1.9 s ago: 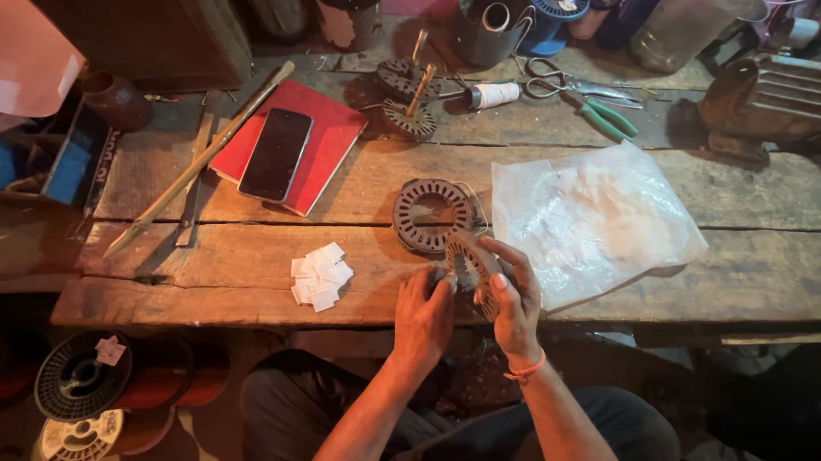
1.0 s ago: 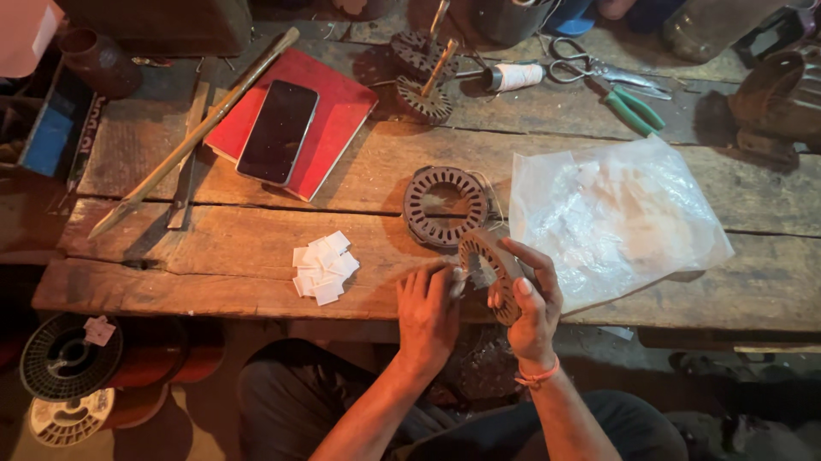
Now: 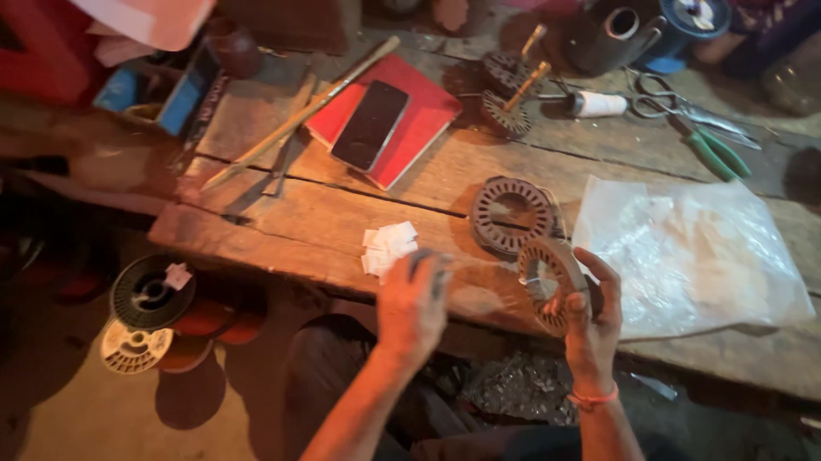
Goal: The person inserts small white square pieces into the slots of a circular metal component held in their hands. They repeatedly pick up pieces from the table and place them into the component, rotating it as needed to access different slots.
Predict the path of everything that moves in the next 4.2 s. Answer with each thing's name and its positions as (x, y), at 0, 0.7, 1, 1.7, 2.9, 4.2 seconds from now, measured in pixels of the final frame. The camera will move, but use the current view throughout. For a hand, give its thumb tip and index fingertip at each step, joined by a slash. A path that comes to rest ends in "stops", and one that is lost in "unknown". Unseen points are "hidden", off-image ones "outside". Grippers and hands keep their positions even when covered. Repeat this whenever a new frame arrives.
small white paper square: hidden (374, 259) (380, 260) (527, 303) (531, 308) (520, 298)
left hand: (447, 276)/(444, 259) (390, 273)/(382, 246) (382, 268)/(381, 245) (511, 312)/(527, 300) (521, 326)/(530, 301) (502, 313)/(517, 291)
right hand: (574, 297)/(581, 254) (550, 293)/(549, 289) (543, 295)/(542, 293) (537, 311)/(536, 294) (546, 312)/(544, 300) (600, 285)/(546, 281)

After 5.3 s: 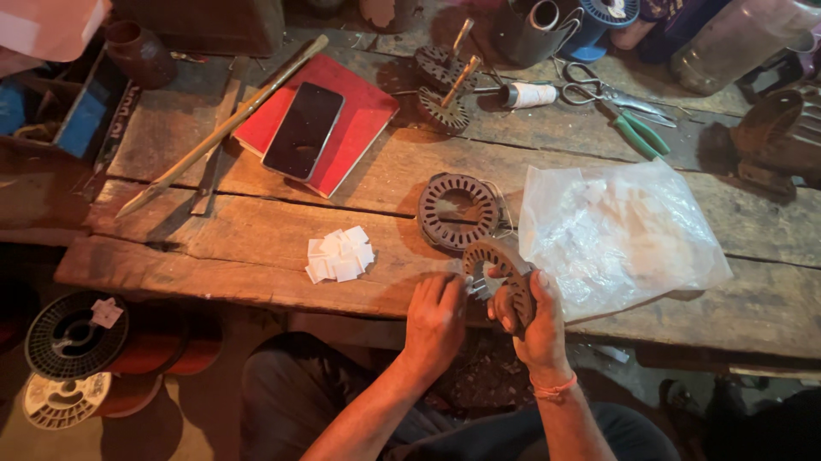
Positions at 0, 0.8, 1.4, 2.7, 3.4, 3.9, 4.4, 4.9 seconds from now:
small white paper square: hidden hidden (333, 262) (468, 305) (481, 304) (463, 290) (478, 287) (481, 281)
left hand: (461, 295)/(463, 278) (344, 272)/(336, 255) (351, 277)/(345, 253) (457, 307)/(462, 301) (464, 328)/(477, 294) (461, 297)/(459, 283) (469, 298)/(471, 281) (468, 294)/(472, 272)
right hand: (543, 269)/(492, 273) (530, 275)/(491, 286) (527, 273)/(489, 286) (488, 310)/(483, 293) (493, 306)/(489, 297) (553, 277)/(508, 275) (538, 275)/(503, 276) (535, 274)/(506, 273)

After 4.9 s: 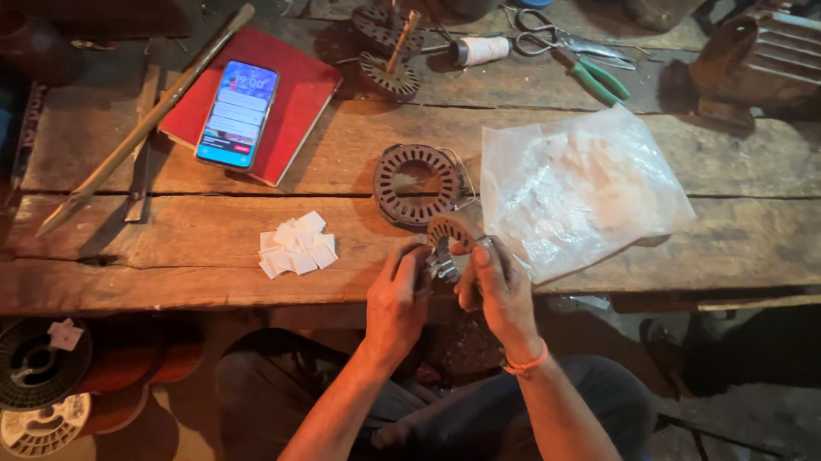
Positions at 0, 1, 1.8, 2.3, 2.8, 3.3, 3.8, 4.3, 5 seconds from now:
small white paper square: hidden (310, 247) (318, 251) (329, 254) (322, 260) (431, 283) (439, 291) (442, 282) (413, 271)
left hand: (423, 275)/(424, 253) (318, 257)/(305, 233) (322, 262)/(321, 245) (333, 269)/(326, 246) (326, 263)/(323, 250) (415, 291)/(412, 285) (429, 301)/(426, 284) (420, 323)/(428, 281) (419, 279)/(408, 266)
right hand: (485, 248)/(458, 250) (449, 266)/(444, 259) (455, 265)/(444, 270) (456, 265)/(446, 268) (453, 276)/(449, 268) (450, 280)/(447, 267) (458, 284)/(454, 266) (459, 284)/(455, 261) (511, 246)/(465, 253)

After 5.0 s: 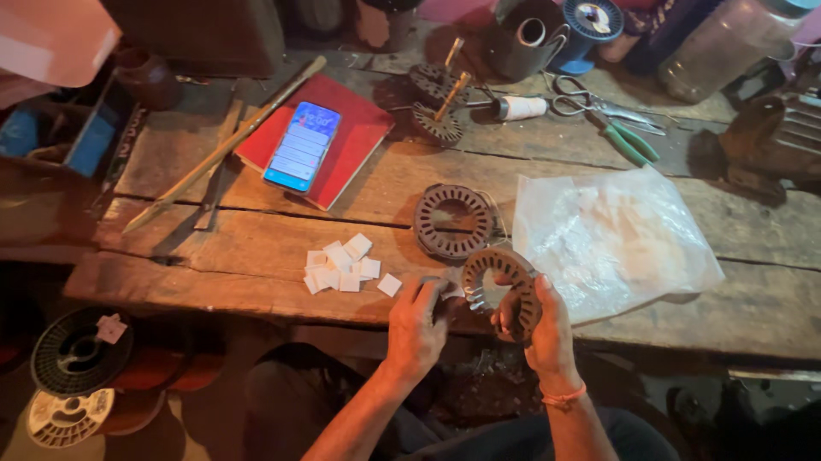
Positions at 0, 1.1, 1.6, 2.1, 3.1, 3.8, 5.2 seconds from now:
slotted metal stator ring: (500, 293) (493, 288) (495, 291) (495, 292) (490, 289) (489, 292) (484, 298)
small white paper square: (453, 292) (467, 288) (465, 291) (469, 291) hidden hidden hidden
small white paper square: (389, 284) (389, 284) (389, 284) (389, 284) (442, 312) (463, 319) (450, 291)
left hand: (458, 301)/(449, 287) (454, 310)/(465, 279) (457, 291)/(457, 282) (448, 296)/(451, 279) (437, 325)/(442, 310) (448, 325)/(450, 312) (450, 292)/(446, 281)
right hand: (546, 277)/(502, 280) (537, 274)/(494, 277) (541, 272)/(494, 277) (539, 277)/(493, 278) (485, 305)/(481, 288) (480, 318)/(479, 299) (520, 289)/(493, 279)

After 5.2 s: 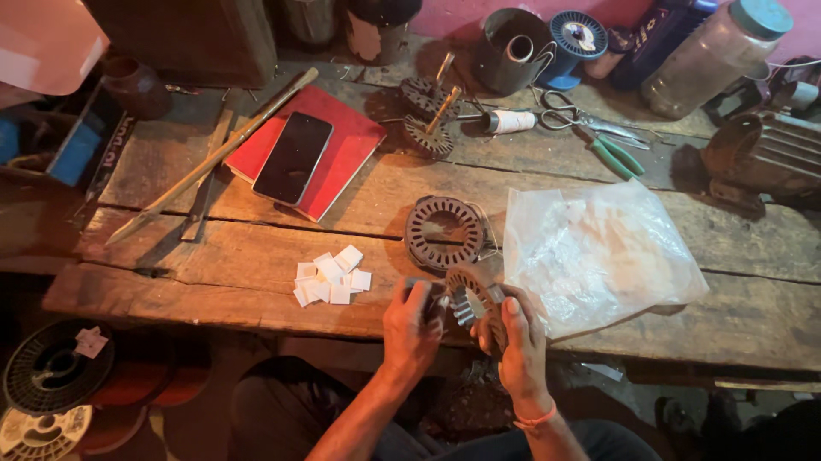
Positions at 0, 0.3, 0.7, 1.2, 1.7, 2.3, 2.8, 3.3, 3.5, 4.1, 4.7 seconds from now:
small white paper square: hidden hidden hidden hidden hidden (381, 281) (455, 316) (454, 336) (457, 332) (451, 325) (441, 303)
left hand: (442, 301)/(439, 290) (447, 312)/(450, 298) (448, 309)/(453, 293) (447, 302)/(447, 292) (391, 295)/(389, 282) (379, 295)/(376, 269) (441, 347)/(446, 315) (439, 344)/(444, 328) (438, 356)/(448, 318) (437, 342)/(438, 315) (439, 305)/(437, 291)
right hand: (513, 298)/(486, 287) (519, 289)/(487, 291) (521, 283)/(493, 299) (524, 284)/(491, 289) (518, 289)/(478, 304) (504, 294)/(469, 308) (468, 327)/(465, 311) (468, 332)/(465, 318) (470, 329)/(468, 314) (467, 322)/(466, 306) (504, 298)/(472, 290)

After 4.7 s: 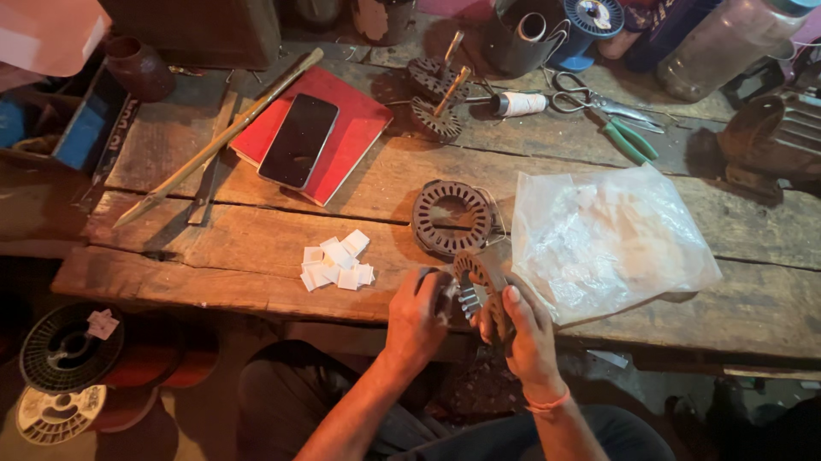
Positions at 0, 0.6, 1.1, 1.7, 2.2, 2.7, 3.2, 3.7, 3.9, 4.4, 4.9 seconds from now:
small white paper square: (450, 291) (464, 291) (460, 289) (467, 293) hidden hidden hidden hidden hidden hidden hidden
small white paper square: hidden hidden hidden hidden hidden (368, 279) (457, 309) (463, 322) (468, 322) (466, 317) (466, 311)
left hand: (448, 293)/(447, 278) (451, 312)/(461, 285) (449, 302)/(453, 283) (457, 306)/(462, 284) (346, 288)/(346, 256) (367, 291)/(373, 279) (445, 314)/(443, 297) (453, 323)/(454, 313) (453, 330)/(458, 309) (450, 331)/(460, 303) (451, 329)/(456, 301)
right hand: (514, 285)/(482, 278) (538, 271)/(487, 269) (540, 268)/(487, 268) (540, 269)/(486, 270) (525, 272)/(482, 283) (493, 296)/(480, 291) (473, 316)/(473, 294) (476, 318)/(474, 298) (478, 311)/(475, 296) stops

